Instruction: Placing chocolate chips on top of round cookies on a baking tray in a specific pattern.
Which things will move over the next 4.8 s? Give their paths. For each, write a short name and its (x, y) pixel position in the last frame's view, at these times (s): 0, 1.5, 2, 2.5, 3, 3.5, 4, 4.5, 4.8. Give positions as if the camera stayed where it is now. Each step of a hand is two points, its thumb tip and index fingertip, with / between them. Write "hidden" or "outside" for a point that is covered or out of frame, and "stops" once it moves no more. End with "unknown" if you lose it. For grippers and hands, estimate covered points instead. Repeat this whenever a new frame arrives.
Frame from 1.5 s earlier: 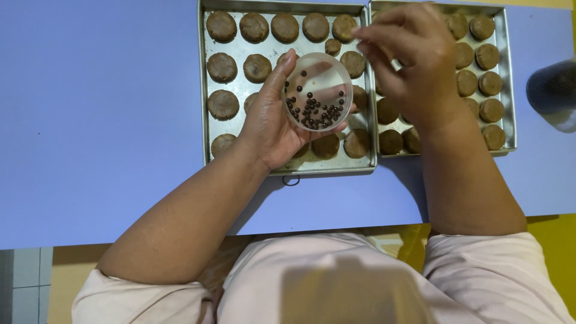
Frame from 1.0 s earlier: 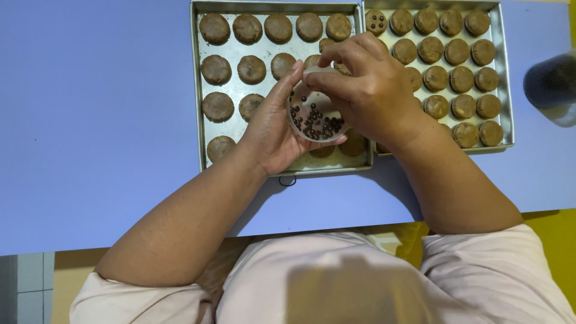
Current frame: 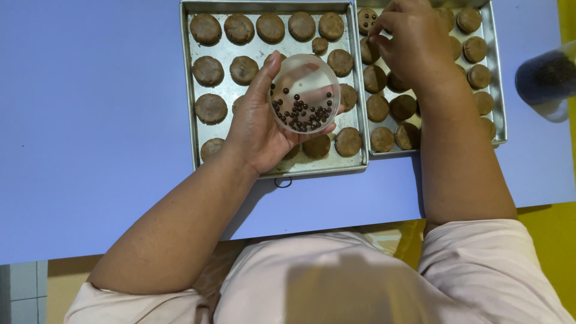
small clear plastic cup of chocolate chips: (304, 94) (309, 100) (314, 109) (310, 110) (309, 99) stops
round dark chocolate chip: hidden hidden hidden hidden (384, 27) (375, 39) (376, 46) stops
left hand: (276, 57)/(316, 65) (285, 61)/(319, 70) (294, 67)/(327, 78) (292, 67)/(324, 78) (284, 63)/(321, 75) stops
right hand: (378, 37)/(376, 35) (318, 78)/(317, 67) (300, 90)/(298, 89) (304, 92)/(303, 86) (387, 28)/(389, 29) (381, 40)/(383, 36) (389, 40)/(387, 37) (387, 31)/(393, 30) (359, 44)/(360, 41)

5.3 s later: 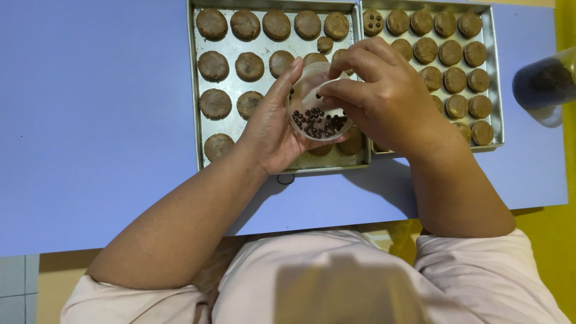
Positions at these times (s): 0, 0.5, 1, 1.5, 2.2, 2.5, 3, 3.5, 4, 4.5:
round dark chocolate chip: hidden (316, 97) (403, 37) (381, 56) stops
left hand: (300, 60)/(335, 68) (302, 62)/(332, 75) (294, 61)/(332, 72) (293, 59)/(331, 70) (291, 56)/(325, 70) (294, 57)/(327, 72) (303, 63)/(345, 79) (298, 64)/(342, 81) (297, 64)/(340, 71) (297, 61)/(338, 72)
right hand: (320, 88)/(328, 88) (315, 92)/(326, 92) (405, 39)/(408, 35) (387, 53)/(391, 51) (349, 69)/(354, 65) (338, 81)/(342, 83) (334, 88)/(307, 93) (330, 92)/(313, 96) (342, 73)/(330, 72) (341, 95)/(336, 102)

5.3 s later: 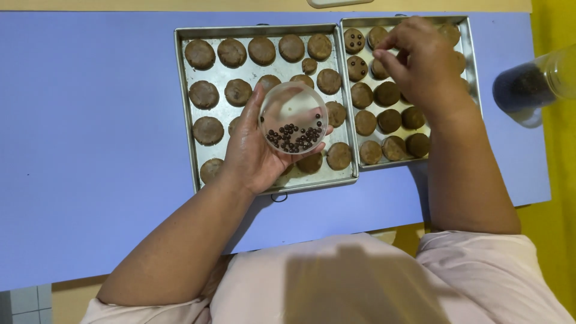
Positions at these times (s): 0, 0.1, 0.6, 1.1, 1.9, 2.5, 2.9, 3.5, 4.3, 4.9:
small clear plastic cup of chocolate chips: (293, 118) (294, 117) (292, 117) (290, 117) (315, 140) (317, 141) (317, 136) (315, 134) stops
round dark chocolate chip: (374, 51) (365, 65) (355, 69) (351, 73) stops
round dark chocolate chip: hidden hidden hidden hidden hidden hidden (327, 131) (383, 32) (376, 32) (372, 37)
left hand: (260, 85)/(305, 86) (259, 84)/(305, 86) (259, 84)/(302, 89) (257, 84)/(300, 89) (285, 107)/(317, 105) (298, 114)/(316, 110) (294, 108)/(320, 108) (289, 105)/(319, 106) (286, 105)/(316, 104) (284, 105)/(313, 102)
right hand: (376, 53)/(382, 53) (367, 65)/(371, 63) (358, 65)/(362, 66) (375, 72)/(363, 65) (313, 158)/(297, 154) (312, 152)/(314, 151) (331, 126)/(331, 122) (392, 29)/(387, 30) (380, 32)/(380, 30) (388, 32)/(383, 26)

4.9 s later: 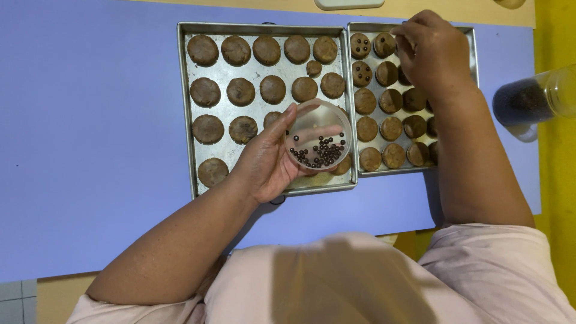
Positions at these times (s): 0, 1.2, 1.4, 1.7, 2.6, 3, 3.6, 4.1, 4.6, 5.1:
round dark chocolate chip: hidden hidden (399, 27) (401, 36) (395, 41) (389, 42) stops
left hand: (292, 106)/(321, 105) (287, 102)/(313, 91) (284, 102)/(315, 93) stops
right hand: (399, 37)/(394, 30) (316, 115)/(316, 116) (402, 31)/(402, 31) (408, 37)/(409, 35) (402, 43)/(399, 37) (407, 40)/(405, 35) (330, 120)/(322, 122) (323, 123)/(325, 130) (393, 50)/(398, 53) (400, 48)/(401, 49)

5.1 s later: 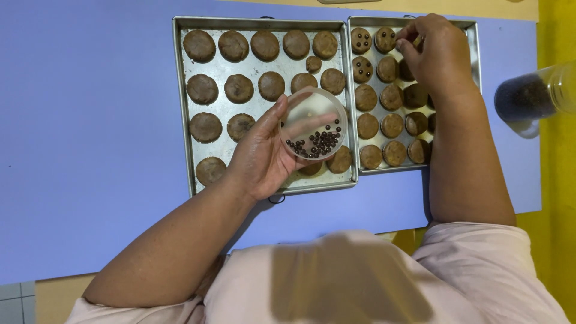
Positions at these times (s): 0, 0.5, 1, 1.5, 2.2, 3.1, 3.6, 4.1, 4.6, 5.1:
round dark chocolate chip: (396, 40) (393, 42) hidden hidden (383, 45) stops
left hand: (284, 99)/(315, 92) (283, 99)/(315, 92) (281, 96)/(314, 90) (281, 96)/(312, 90) (280, 98)/(317, 94) (282, 100)/(316, 107) (283, 100)/(319, 106) (282, 100)/(316, 94) (282, 97)/(313, 91) (287, 102)/(318, 94)
right hand: (402, 42)/(403, 42) (398, 43)/(399, 44) (402, 37)/(406, 40) (401, 36)/(406, 40) (296, 123)/(299, 124) (290, 124)/(295, 124) (291, 119)/(298, 120) (333, 94)/(327, 88) (337, 116)/(337, 115) (330, 111)/(327, 118)

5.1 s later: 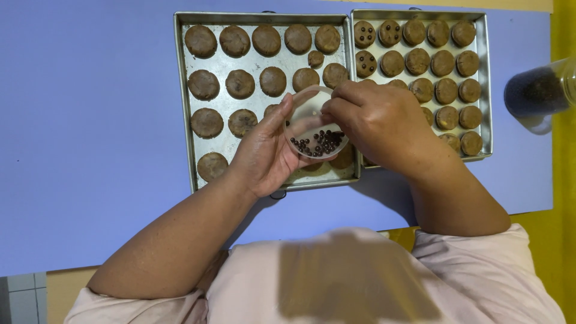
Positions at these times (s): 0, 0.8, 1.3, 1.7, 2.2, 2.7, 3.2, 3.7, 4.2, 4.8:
round dark chocolate chip: (322, 111) (357, 67) (397, 32) (392, 34) (395, 33) stops
round dark chocolate chip: hidden hidden hidden hidden hidden hidden hidden (317, 129) (435, 34) (396, 52)
right hand: (334, 105)/(330, 113) (361, 63)/(364, 63) (400, 28)/(403, 26) (395, 29)/(399, 29) (400, 27)/(402, 29) (413, 25)/(413, 23) (334, 122)/(326, 123) (327, 126)/(325, 128) (432, 38)/(436, 35) (403, 50)/(404, 49)

